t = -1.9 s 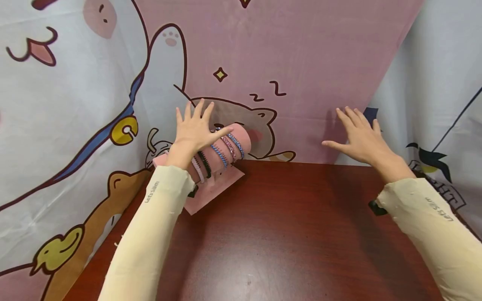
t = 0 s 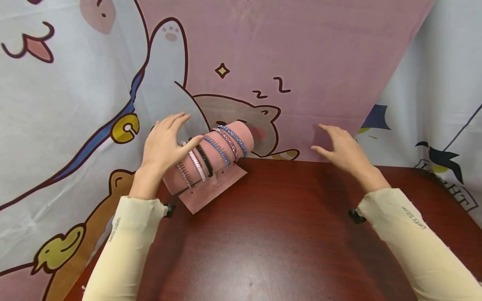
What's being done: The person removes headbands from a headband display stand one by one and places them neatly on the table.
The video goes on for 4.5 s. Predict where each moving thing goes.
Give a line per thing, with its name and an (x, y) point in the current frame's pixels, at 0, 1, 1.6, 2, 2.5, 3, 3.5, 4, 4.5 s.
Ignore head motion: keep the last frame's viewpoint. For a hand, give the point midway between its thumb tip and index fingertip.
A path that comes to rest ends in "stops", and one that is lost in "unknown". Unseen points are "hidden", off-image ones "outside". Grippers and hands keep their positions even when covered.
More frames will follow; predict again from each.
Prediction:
left hand: (200, 125) (179, 144) (172, 155) (171, 159) stops

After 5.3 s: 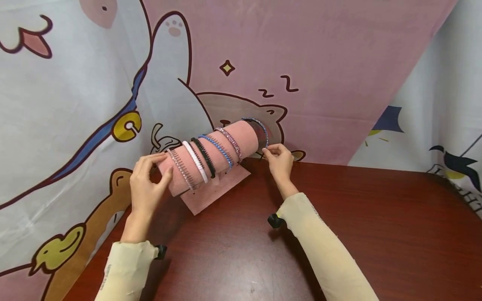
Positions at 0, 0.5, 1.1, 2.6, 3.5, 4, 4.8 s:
dark headband with blue rhinestones: (260, 125) (272, 128) (278, 135) (288, 152) (288, 158) stops
right hand: (271, 149) (283, 153) (296, 160) (308, 175) (309, 179) (310, 180) (313, 177)

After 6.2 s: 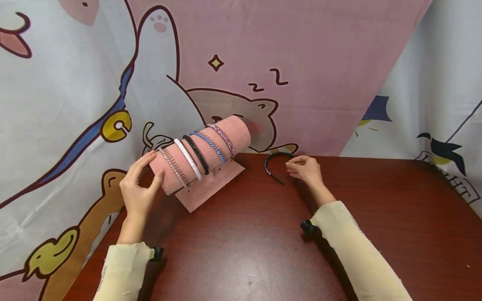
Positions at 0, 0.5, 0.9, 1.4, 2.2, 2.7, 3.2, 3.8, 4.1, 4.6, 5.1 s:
purple rhinestone headband: (225, 138) (225, 138) (225, 138) (225, 138) (225, 138) (225, 138) (225, 138) (227, 134) (231, 130) (235, 126) (238, 121)
right hand: (293, 163) (286, 164) (277, 164) (264, 163) (241, 159) (238, 159) (238, 158) (240, 155) (243, 153) (249, 149) (254, 146)

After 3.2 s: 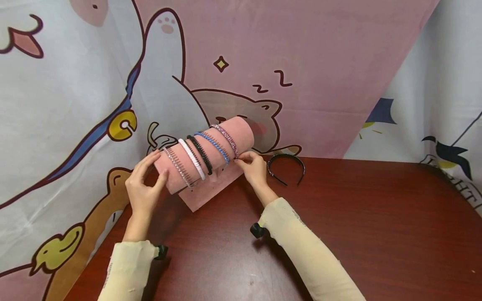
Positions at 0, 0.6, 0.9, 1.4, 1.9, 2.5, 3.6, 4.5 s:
purple rhinestone headband: (229, 138) (231, 134) (235, 131) (239, 126) (243, 122) (245, 119) (253, 119) (261, 121)
right hand: (242, 159) (243, 156) (247, 154) (252, 150) (257, 147) (261, 144) (266, 144) (275, 144)

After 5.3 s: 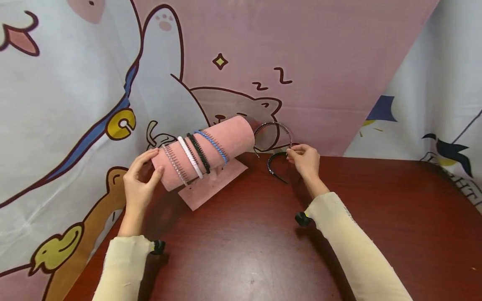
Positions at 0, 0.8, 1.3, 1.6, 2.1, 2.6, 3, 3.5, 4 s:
purple rhinestone headband: (276, 124) (296, 130) (308, 133) (314, 136) (321, 140) (326, 144) (327, 147) (326, 152) (326, 154)
right hand: (294, 149) (316, 156) (329, 161) (334, 163) (342, 167) (346, 171) (348, 173) (345, 177) (346, 177)

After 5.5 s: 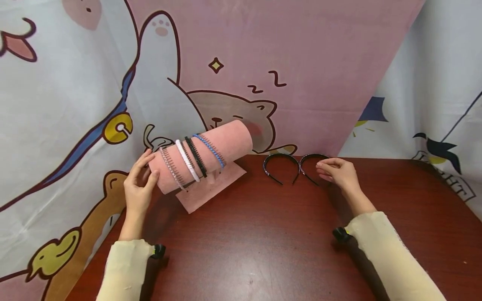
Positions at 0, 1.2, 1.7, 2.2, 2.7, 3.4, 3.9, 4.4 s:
light blue toothed headband: (212, 149) (212, 149) (212, 149) (212, 148) (214, 147) (227, 133) (238, 124) (259, 122)
right hand: (324, 164) (250, 168) (232, 171) (226, 172) (228, 169) (243, 153) (256, 147) (270, 146)

